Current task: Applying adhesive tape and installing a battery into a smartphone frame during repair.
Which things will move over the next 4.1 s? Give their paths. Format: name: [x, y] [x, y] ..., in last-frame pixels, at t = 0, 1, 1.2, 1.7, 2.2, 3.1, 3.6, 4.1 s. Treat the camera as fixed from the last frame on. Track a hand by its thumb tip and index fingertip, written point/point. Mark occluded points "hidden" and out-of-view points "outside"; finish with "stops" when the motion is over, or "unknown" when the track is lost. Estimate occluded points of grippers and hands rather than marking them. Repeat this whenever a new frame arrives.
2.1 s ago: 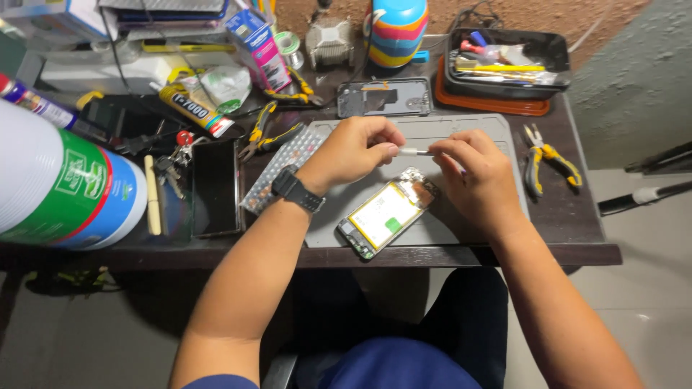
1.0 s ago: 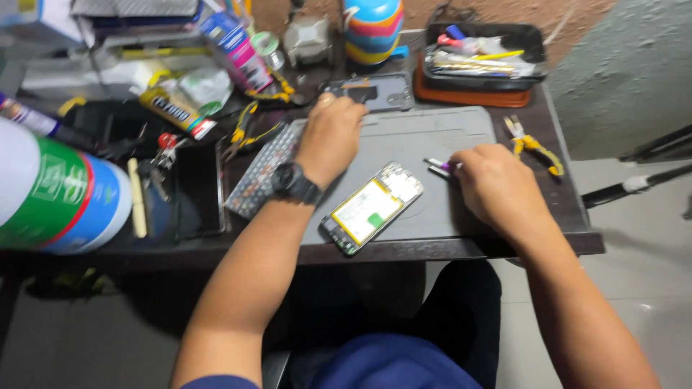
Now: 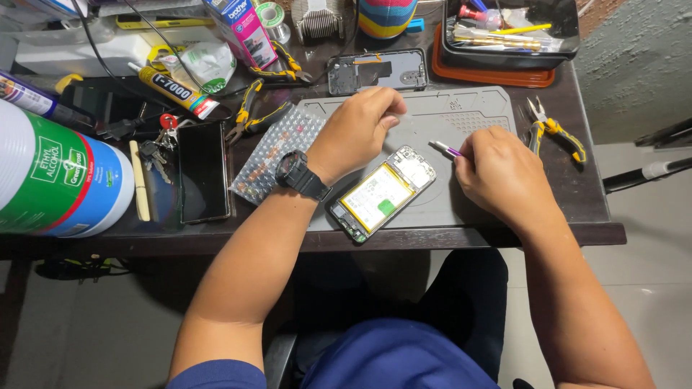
purple craft knife: [454, 152] [446, 138] [435, 139] [513, 21] [525, 29] [525, 29] [525, 29] hidden
clear blade cap: [402, 113] [419, 135] [416, 136] hidden hidden hidden hidden hidden
left hand: [395, 116]/[399, 116] [405, 130]/[414, 127] [406, 132]/[415, 129] [400, 127]/[403, 112] [391, 122]/[396, 113] [374, 103]/[379, 97] [377, 108]/[384, 103] [387, 123]/[394, 119]
right hand: [464, 161]/[467, 159] [447, 141]/[439, 136] [442, 141]/[436, 137] [509, 26]/[505, 20] [470, 178]/[470, 162] [471, 127]/[467, 121] [515, 80]/[507, 73] [483, 35]/[474, 39]

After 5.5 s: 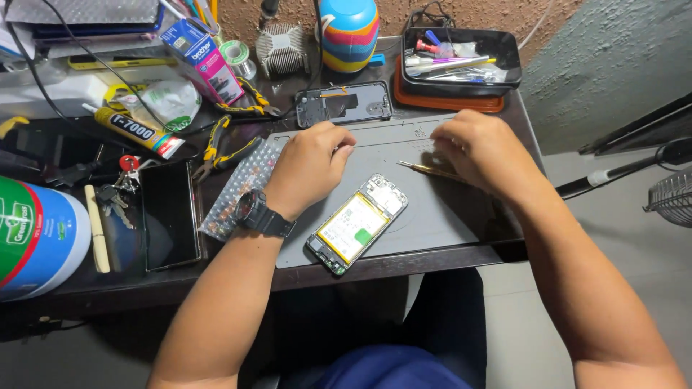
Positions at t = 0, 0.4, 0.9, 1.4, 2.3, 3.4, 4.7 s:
left hand: [346, 146]/[353, 145] [343, 145]/[350, 143] [343, 145]/[348, 143] [345, 149]/[350, 147] [342, 148]/[348, 147] [341, 147]/[348, 147] [357, 155]/[365, 144]
right hand: [439, 146]/[438, 142] [412, 118]/[408, 118] [407, 116]/[412, 119] [450, 126]/[449, 123] [456, 125]/[452, 121] [462, 127]/[458, 124] [432, 130]/[420, 125]

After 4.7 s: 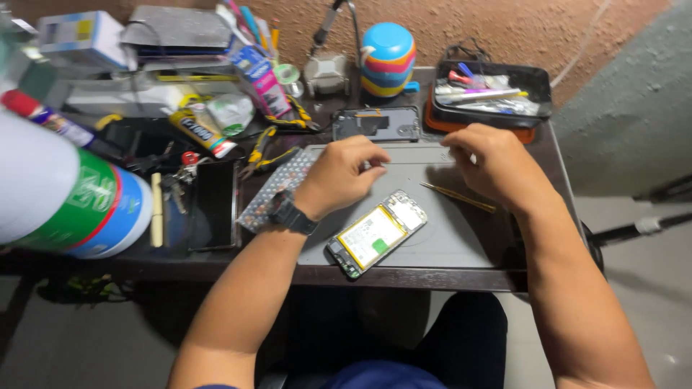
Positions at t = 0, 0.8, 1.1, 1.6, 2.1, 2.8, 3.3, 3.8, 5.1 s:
left hand: [382, 168]/[390, 158] [206, 283]/[210, 270] [131, 341]/[134, 327] outside outside outside outside outside outside
right hand: [456, 151]/[445, 146] [257, 279]/[244, 266] [121, 357]/[108, 354] outside outside outside outside outside outside

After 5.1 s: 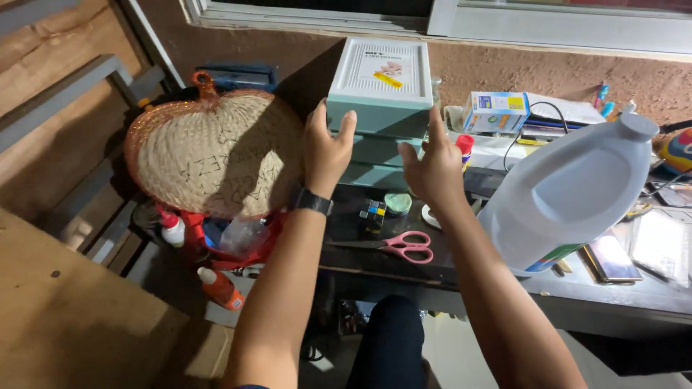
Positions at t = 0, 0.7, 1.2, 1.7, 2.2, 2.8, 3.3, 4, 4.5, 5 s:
mint green plastic drawer: [378, 119] [375, 184] [378, 191] [370, 159] [402, 126] hidden hidden hidden hidden hidden
roll of masking tape: hidden [373, 119] [375, 120] [449, 147] [505, 247] outside outside outside outside outside
left hand: [356, 112]/[330, 96] [332, 173]/[321, 170] [334, 180]/[321, 175] [335, 139]/[317, 134] [425, 183]/[414, 177] outside outside outside outside outside
right hand: [403, 146]/[435, 109] [432, 164]/[429, 160] [393, 126]/[380, 121] [465, 183]/[458, 162] [517, 270]/[512, 263] outside outside outside outside outside

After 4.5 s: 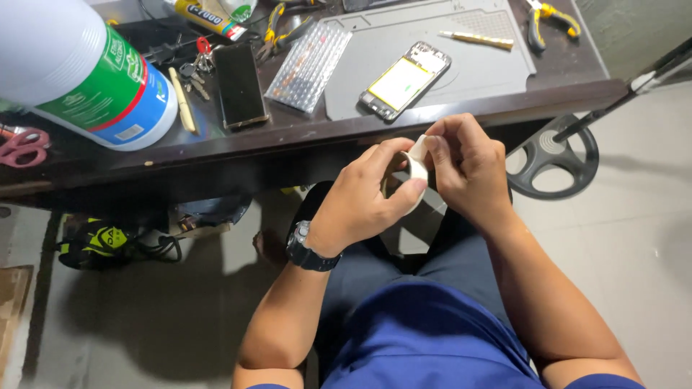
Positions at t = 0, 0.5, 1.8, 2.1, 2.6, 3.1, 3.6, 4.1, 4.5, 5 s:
roll of masking tape: [405, 177] [387, 85] [356, 43] [359, 46] [357, 49] [358, 47] [357, 44] [355, 56] stops
black phone midframe: outside outside outside outside outside outside [463, 9] [310, 55] [308, 40] [285, 59]
left hand: [423, 184]/[415, 145] [407, 110]/[389, 61] [385, 49]/[363, 14] [388, 56]/[364, 20] [386, 57]/[362, 23] [387, 57]/[365, 16] [384, 22]/outside [271, 38]/[271, 16] [322, 62]/[312, 50] [361, 19]/[359, 17]
right hand: [434, 135]/[430, 137] [436, 106]/[441, 64] [491, 31]/[488, 25] [412, 2]/outside outside [500, 19]/[500, 17] [495, 34]/[490, 30] [335, 19]/[340, 25] [356, 2]/[351, 1] [412, 1]/outside

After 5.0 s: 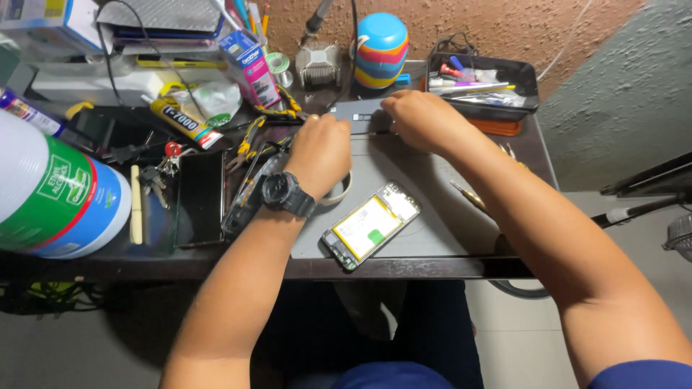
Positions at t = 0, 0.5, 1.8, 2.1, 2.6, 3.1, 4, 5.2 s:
gray phone back cover: [365, 117] [362, 116] [376, 114] [385, 113] [381, 112] [459, 187] [468, 206] [472, 216]
small black phone part: hidden hidden hidden hidden [363, 102] [371, 133] hidden hidden
left hand: [342, 141]/[340, 140] [332, 126]/[333, 125] [352, 114]/[353, 122] [353, 114]/[353, 122] [356, 106]/[354, 111] [356, 143]/[373, 136] [376, 165]/[381, 171] [439, 195]/[440, 204]
right hand: [396, 128]/[391, 114] [390, 128]/[384, 108] [392, 127]/[397, 123] [397, 128]/[399, 128] [403, 129]/[408, 127] [500, 177]/[505, 191] [470, 237]/[464, 230] [489, 198]/[481, 189]

